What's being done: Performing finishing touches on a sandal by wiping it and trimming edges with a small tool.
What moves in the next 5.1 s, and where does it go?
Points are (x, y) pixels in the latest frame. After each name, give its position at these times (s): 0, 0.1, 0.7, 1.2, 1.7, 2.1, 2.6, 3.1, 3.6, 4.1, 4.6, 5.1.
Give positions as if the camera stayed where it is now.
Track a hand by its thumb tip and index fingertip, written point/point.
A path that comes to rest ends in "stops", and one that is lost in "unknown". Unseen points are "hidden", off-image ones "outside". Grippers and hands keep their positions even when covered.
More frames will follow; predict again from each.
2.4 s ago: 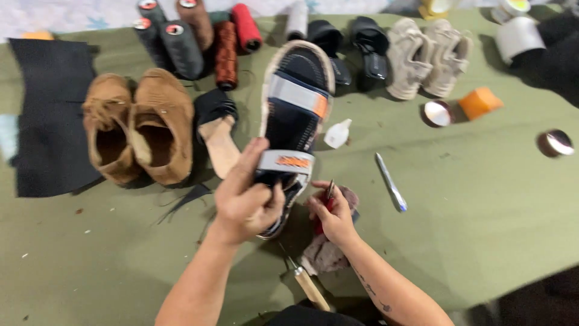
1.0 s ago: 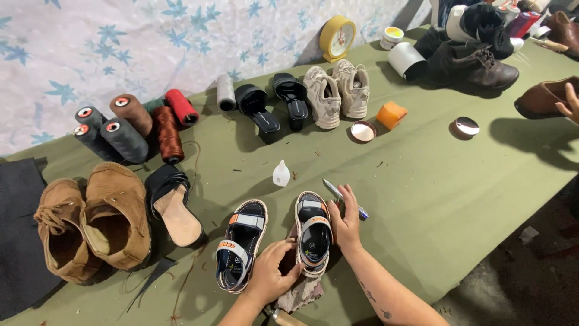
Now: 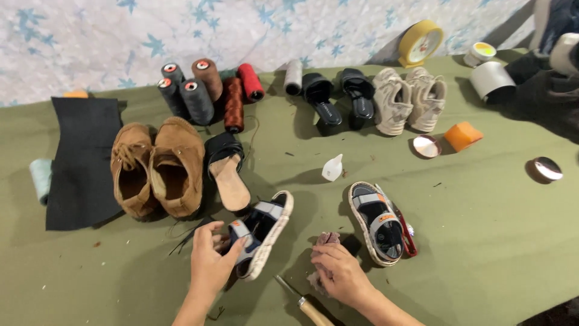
black and grey child's sandal with orange trim: (262, 235) (270, 236) (275, 220) (277, 229) (283, 208) (282, 210) (280, 215) (277, 208) (279, 209) (282, 208) (280, 212) (278, 212)
crumpled mauve cloth: (324, 258) (323, 259) (340, 216) (321, 218) (324, 222) (295, 210) (290, 200) (303, 247) (304, 240) (289, 208) (291, 191) (299, 247)
left hand: (243, 243)/(221, 226) (245, 243)/(231, 250) (272, 255)/(267, 255) (284, 308)/(277, 238) (291, 219)/(293, 200) (288, 216)/(294, 205) (280, 218)/(289, 209) (278, 215)/(290, 199) (282, 220)/(287, 198) (278, 222)/(283, 208) (279, 217)/(287, 203) (277, 219)/(287, 203)
right hand: (320, 269)/(315, 261) (322, 259)/(317, 252) (342, 205)/(344, 190) (311, 226)/(321, 195) (318, 212)/(317, 203) (292, 211)/(285, 202) (292, 196)/(285, 185) (302, 238)/(296, 235) (290, 249)/(296, 227) (286, 206)/(286, 202) (289, 186)/(290, 191) (290, 239)/(291, 239)

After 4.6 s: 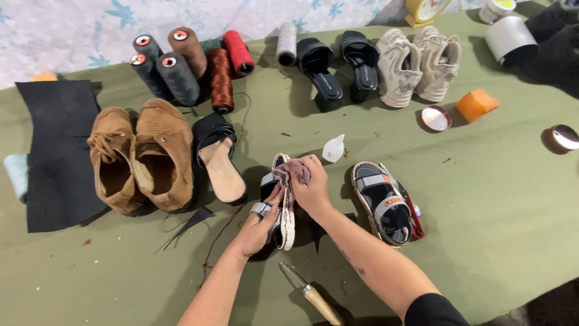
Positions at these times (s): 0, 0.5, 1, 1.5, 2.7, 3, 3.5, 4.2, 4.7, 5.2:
crumpled mauve cloth: (292, 173) (303, 233) (295, 176) (290, 176) (293, 182) (291, 194) (285, 178) (273, 160) (297, 158) (295, 206)
right hand: (290, 168)/(291, 173) (294, 226)/(295, 225) (287, 177)/(295, 179) (283, 174)/(291, 177) (284, 179)/(293, 180) (286, 195)/(300, 201) (283, 189)/(286, 181) (265, 160)/(276, 157) (292, 156)/(298, 157) (293, 209)/(296, 184)

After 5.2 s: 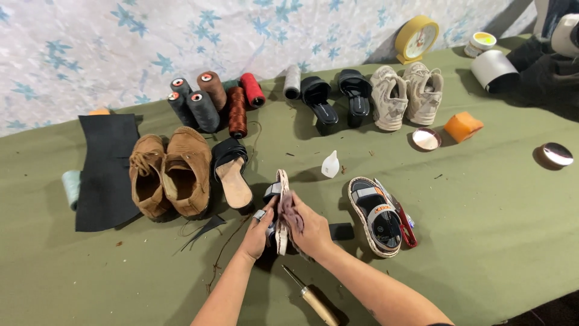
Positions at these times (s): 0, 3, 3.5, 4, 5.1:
black and grey child's sandal with orange trim: (279, 211) (271, 209) (269, 211) (265, 213) (272, 208)
crumpled mauve cloth: (291, 214) (302, 247) (302, 247) (302, 247) (287, 224)
left hand: (271, 212)/(278, 198) (277, 219)/(275, 196) (275, 224)/(272, 199) (273, 220)/(271, 195) (268, 228)/(275, 201)

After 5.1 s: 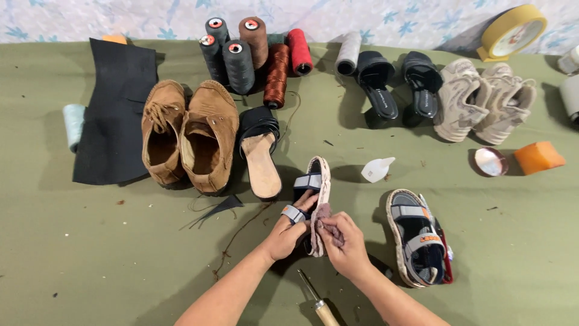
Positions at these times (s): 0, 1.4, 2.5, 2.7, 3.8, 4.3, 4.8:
black and grey child's sandal with orange trim: (313, 205) (305, 226) (322, 242) (319, 234) (287, 211) (290, 208) (284, 208)
crumpled mauve cloth: (327, 226) (313, 178) (306, 208) (299, 209) (304, 188) (299, 254) (307, 205)
left hand: (304, 225)/(318, 198) (312, 238)/(317, 212) (322, 264)/(330, 250) (322, 259)/(329, 246) (282, 209)/(288, 197) (273, 206)/(288, 205) (274, 201)/(282, 206)
right hand: (324, 232)/(322, 225) (308, 175)/(309, 170) (298, 203)/(298, 213) (314, 208)/(303, 199) (294, 183)/(296, 185) (291, 258)/(290, 249) (297, 196)/(312, 208)

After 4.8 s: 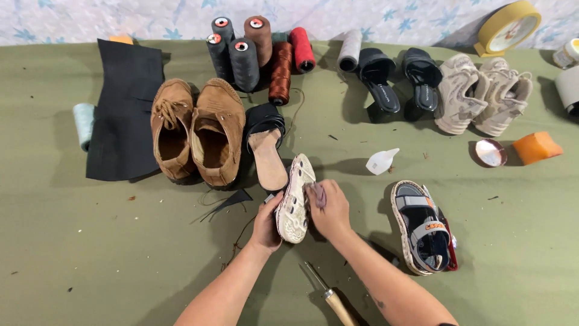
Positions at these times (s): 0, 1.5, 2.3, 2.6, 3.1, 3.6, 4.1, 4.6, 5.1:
black and grey child's sandal with orange trim: (294, 198) (293, 191) (288, 190) (285, 190) (286, 190) (303, 178) (314, 209) (306, 214) (290, 213)
crumpled mauve cloth: (316, 195) (346, 220) (344, 221) stops
left hand: (284, 192)/(291, 196) (279, 193)/(285, 181) (272, 191)/(271, 169) (273, 192)/(271, 171) (279, 193)/(273, 171) (300, 224)/(320, 203) (321, 245)/(321, 231) (297, 249)/(291, 245) (280, 237)/(271, 238)
right hand: (306, 186)/(321, 198) (332, 211)/(337, 211) (331, 212)/(335, 213) (330, 213)/(333, 212) (331, 213)/(335, 213) (333, 215)/(336, 209) (360, 221)/(369, 205) (351, 255)/(360, 235) (366, 239)/(374, 229)

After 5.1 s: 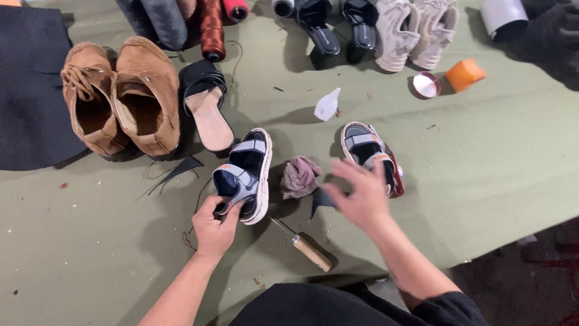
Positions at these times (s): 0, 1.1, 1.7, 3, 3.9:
black and grey child's sandal with orange trim: (247, 176) (254, 174) (255, 174) (262, 176) (262, 176)
red thread snips: (397, 177) (397, 177) (441, 177) (451, 188) (451, 188)
silver pen with blue end: hidden hidden (412, 151) (471, 157) (529, 215)
left hand: (241, 202)/(231, 205) (252, 210)/(240, 197) (255, 211)/(243, 197) (271, 220)/(251, 194) (407, 256)/(407, 254)
right hand: (325, 186)/(331, 174) (406, 123)/(406, 119) (445, 170)/(464, 153) (465, 168)/(468, 155) (520, 229)/(512, 222)

